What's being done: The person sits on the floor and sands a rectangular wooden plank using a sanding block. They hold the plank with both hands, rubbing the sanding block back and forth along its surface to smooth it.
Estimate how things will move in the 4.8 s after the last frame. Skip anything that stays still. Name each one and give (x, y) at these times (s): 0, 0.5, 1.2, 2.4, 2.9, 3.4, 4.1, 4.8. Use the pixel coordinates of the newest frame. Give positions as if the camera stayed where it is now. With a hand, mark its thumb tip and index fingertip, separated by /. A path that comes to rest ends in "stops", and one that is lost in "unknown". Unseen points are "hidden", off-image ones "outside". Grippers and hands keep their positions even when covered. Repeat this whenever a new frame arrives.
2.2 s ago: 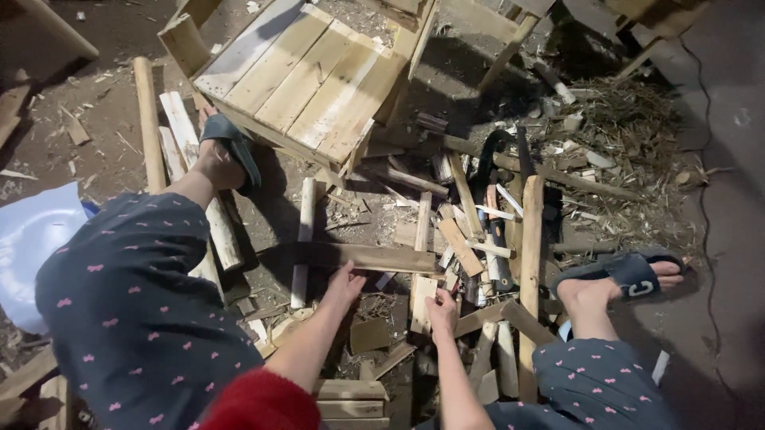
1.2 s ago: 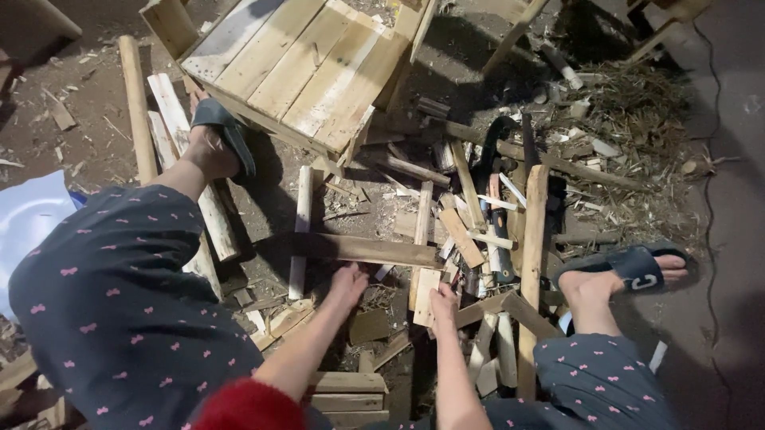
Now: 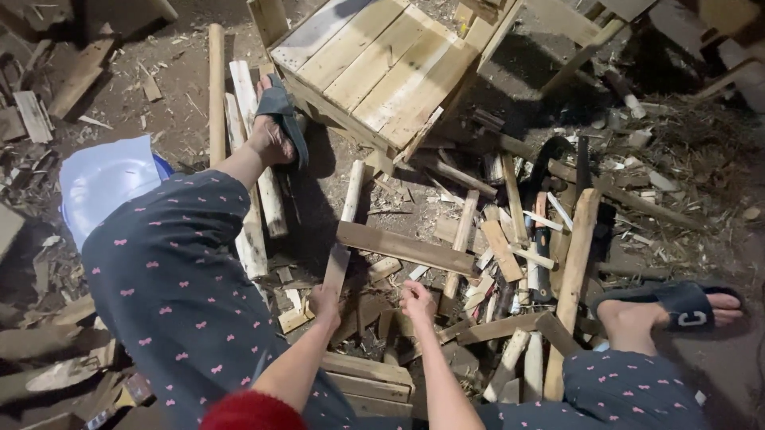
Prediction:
short rectangular wooden block: (335, 274) (336, 275) (338, 278) (475, 294) (472, 294) (478, 291) (472, 287) (388, 336)
left hand: (331, 288)/(329, 284) (333, 287)/(328, 285) (334, 285)/(330, 285) (440, 314)/(436, 310) (440, 315)/(435, 310) (439, 318)/(437, 314) (438, 315)/(436, 313) (366, 328)/(364, 326)
right hand: (402, 291)/(403, 283) (403, 294)/(403, 287) (405, 296)/(406, 290) (480, 301)/(481, 296) (478, 306)/(477, 300) (480, 273)/(486, 264) (477, 272)/(481, 262) (473, 288)/(479, 283)

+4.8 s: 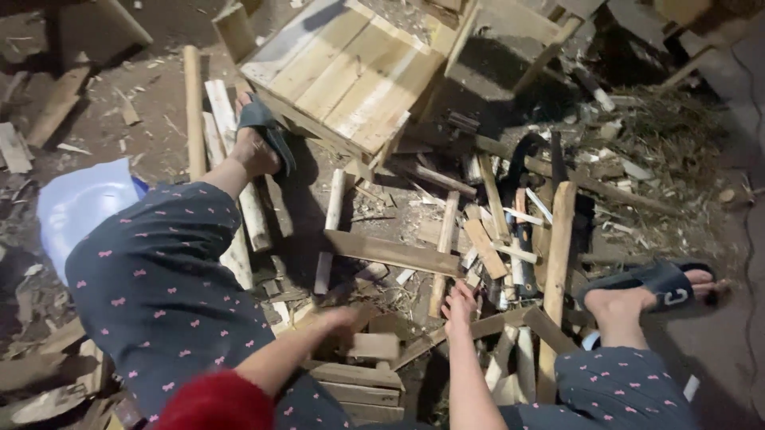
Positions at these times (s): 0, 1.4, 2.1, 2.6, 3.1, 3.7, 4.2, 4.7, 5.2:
left hand: (350, 334)/(349, 331) (345, 274)/(347, 241) (339, 275)/(346, 240) (345, 276)/(346, 241) (348, 277)/(346, 242) (339, 275)/(347, 243) (324, 276)/(308, 239) (321, 279)/(313, 260) (315, 280)/(308, 253)
right hand: (452, 286)/(458, 281) (424, 295)/(439, 290) (432, 293)/(439, 291) (436, 293)/(438, 292) (438, 296)/(441, 288) (446, 292)/(450, 284) (440, 289)/(451, 287) (428, 295)/(443, 292) (434, 295)/(442, 292)

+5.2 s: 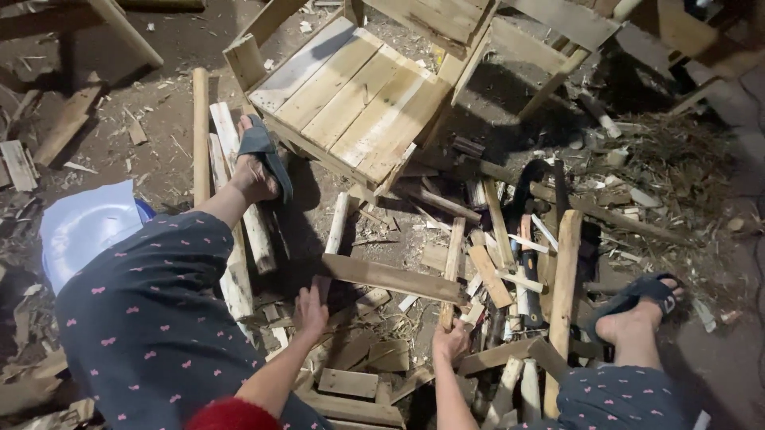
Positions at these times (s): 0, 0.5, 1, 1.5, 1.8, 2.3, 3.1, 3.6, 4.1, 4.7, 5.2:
left hand: (321, 307)/(315, 280) (324, 309)/(315, 280) (315, 308)/(306, 273) (370, 315)/(374, 278) (370, 319)/(374, 281) (367, 317)/(374, 282) (362, 312)/(375, 275) (358, 312)/(365, 268) (322, 275)/(319, 269) (324, 275)/(321, 270) (383, 284)/(371, 262)
right hand: (443, 325)/(451, 322) (450, 325)/(455, 320) (460, 330)/(465, 319) (475, 300)/(469, 296) (469, 294)/(467, 297) (466, 287)/(462, 294) (482, 275)/(465, 276) (445, 296)/(454, 292) (447, 298)/(458, 295) (449, 300)/(457, 294) (379, 290)/(386, 287)

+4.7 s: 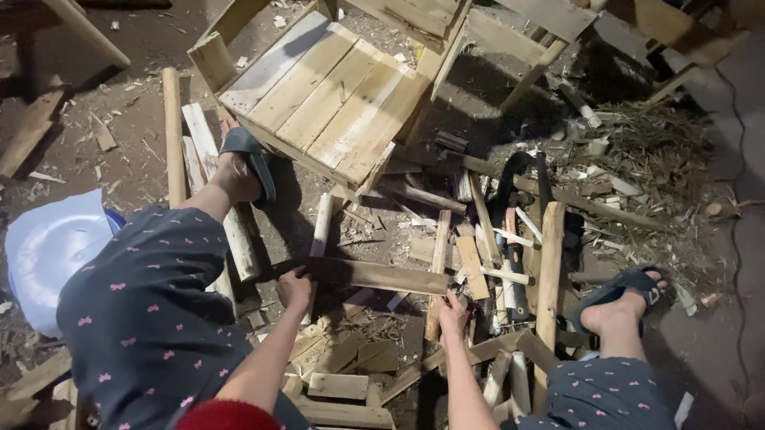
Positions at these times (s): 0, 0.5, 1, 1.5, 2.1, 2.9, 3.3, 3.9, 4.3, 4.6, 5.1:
left hand: (308, 276)/(305, 270) (368, 283)/(355, 261) (351, 271)/(337, 250) (328, 283)/(326, 257) (346, 285)/(338, 261) (362, 289)/(349, 264) (354, 288)/(340, 266) (348, 283)/(342, 265) (370, 289)/(359, 267) (349, 295)/(340, 274) (359, 304)/(364, 285)
right hand: (436, 296)/(445, 289) (364, 289)/(370, 286) (337, 304)/(346, 310) (329, 315)/(336, 318) (335, 323)/(339, 326) (341, 325)/(342, 328) (333, 329)/(333, 334) (345, 314)/(358, 319) (356, 312)/(365, 318) (350, 319)/(355, 320) (337, 330)/(346, 302)

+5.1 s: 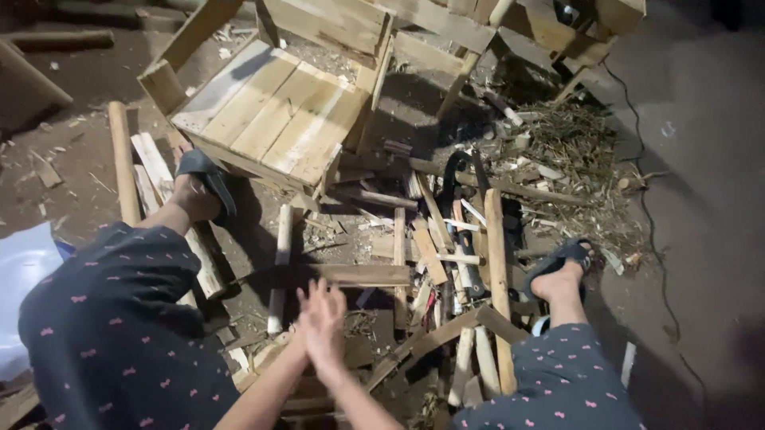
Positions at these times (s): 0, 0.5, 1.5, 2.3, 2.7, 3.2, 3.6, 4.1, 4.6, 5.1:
flat yellowish wooden slat: (433, 213) (433, 213) (433, 213) (449, 221) (445, 204) (415, 170) (411, 160) stops
left hand: (328, 303)/(331, 283) (370, 286)/(369, 271) (340, 298)/(337, 291) (342, 301)/(339, 292) (341, 300)/(339, 292) (341, 304)/(338, 296) (279, 290)/(262, 286) (278, 308)/(267, 285) (275, 306)/(269, 285) (294, 282)/(272, 263)
right hand: (308, 321)/(314, 294) (463, 283)/(466, 279) (430, 263)/(437, 251) (467, 251)/(475, 255) (464, 247)/(474, 244) (434, 216)/(440, 219) (407, 287)/(415, 283) (388, 311)/(401, 293) (392, 312)/(404, 292) (435, 288)/(436, 285)

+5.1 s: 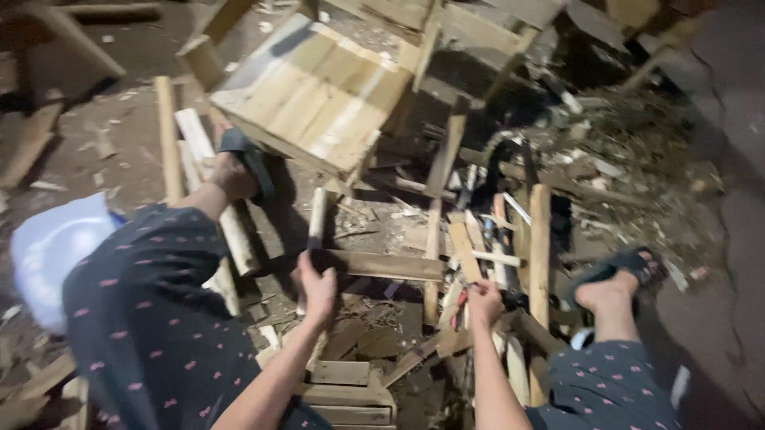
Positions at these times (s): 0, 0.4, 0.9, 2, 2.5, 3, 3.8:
pale round wooden stick: (313, 246) (331, 241) stops
short dark wooden offcut: (535, 333) (535, 333) (535, 333) (535, 333) (557, 325) (600, 306) hidden
left hand: (327, 274)/(307, 252) (3, 255)/outside (211, 291)/(204, 280) (139, 181)/(121, 146) (235, 213)/(234, 197) (243, 213)/(248, 203) (259, 218)/(264, 209)
right hand: (475, 287)/(476, 284) (467, 289)/(468, 286) (456, 296)/(457, 294) (595, 297)/(594, 294) (550, 341)/(567, 331) (578, 326)/(593, 322) (511, 256)/(508, 260)

